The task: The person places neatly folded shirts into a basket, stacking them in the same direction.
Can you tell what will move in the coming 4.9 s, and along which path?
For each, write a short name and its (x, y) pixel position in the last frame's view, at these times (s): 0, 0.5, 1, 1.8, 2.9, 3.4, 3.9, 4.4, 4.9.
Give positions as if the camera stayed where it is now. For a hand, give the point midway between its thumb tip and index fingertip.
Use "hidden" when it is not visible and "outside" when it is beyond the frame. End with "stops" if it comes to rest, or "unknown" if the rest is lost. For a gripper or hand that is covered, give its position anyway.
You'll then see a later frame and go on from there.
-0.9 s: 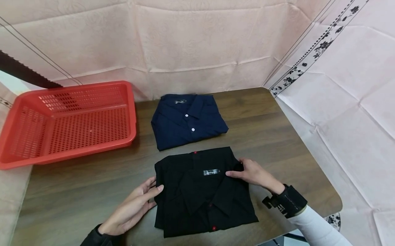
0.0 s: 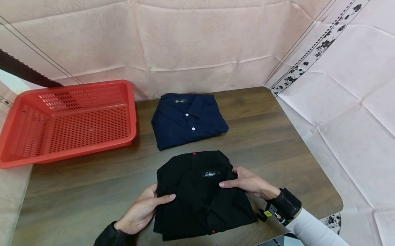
folded black shirt: (202, 195) (202, 197) (193, 183) (154, 147) (75, 108) (45, 99) (54, 115) (61, 122) (75, 128)
left hand: (172, 186) (172, 187) (159, 173) (116, 138) unknown
right hand: (221, 183) (221, 185) (216, 171) (183, 132) (117, 85) (91, 82) (92, 93) (93, 106) (100, 108)

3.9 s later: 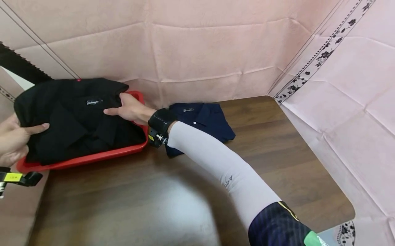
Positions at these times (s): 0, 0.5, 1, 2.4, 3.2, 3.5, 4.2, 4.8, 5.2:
folded black shirt: (78, 122) (82, 128) (94, 134) (96, 134) (98, 148) (97, 156) (97, 163) stops
red plastic basket: (85, 132) (85, 132) (85, 132) (90, 133) (93, 148) (91, 156) (89, 164) stops
left hand: (45, 112) (46, 114) (53, 128) (36, 137) (42, 153) (38, 163) (34, 167) (87, 151) (123, 144)
right hand: (110, 102) (110, 114) (117, 115) (141, 117) (143, 131) (144, 138) (151, 138) (187, 126) (190, 127)

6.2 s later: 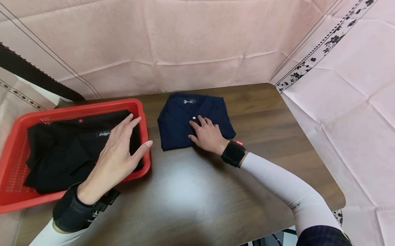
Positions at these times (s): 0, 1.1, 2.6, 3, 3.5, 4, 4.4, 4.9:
folded navy shirt: (196, 121) (208, 147) (209, 151) (209, 151) (212, 153) (222, 147) (208, 137) (180, 133)
left hand: (145, 130) (184, 148) (173, 151) (181, 150) (184, 149) (191, 144) (172, 133) (139, 130)
right hand: (188, 129) (199, 158) (227, 145) (225, 146) (228, 147) (240, 139) (230, 127) (202, 120)

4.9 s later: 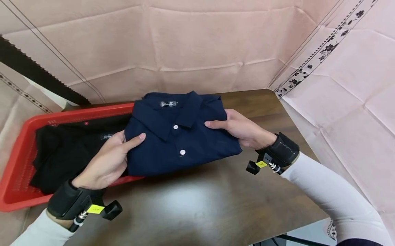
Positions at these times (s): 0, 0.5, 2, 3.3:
folded navy shirt: (181, 134) (143, 136) (92, 154) (96, 152)
left hand: (143, 131) (105, 134) unknown
right hand: (202, 122) (169, 122) (123, 131) (113, 164)

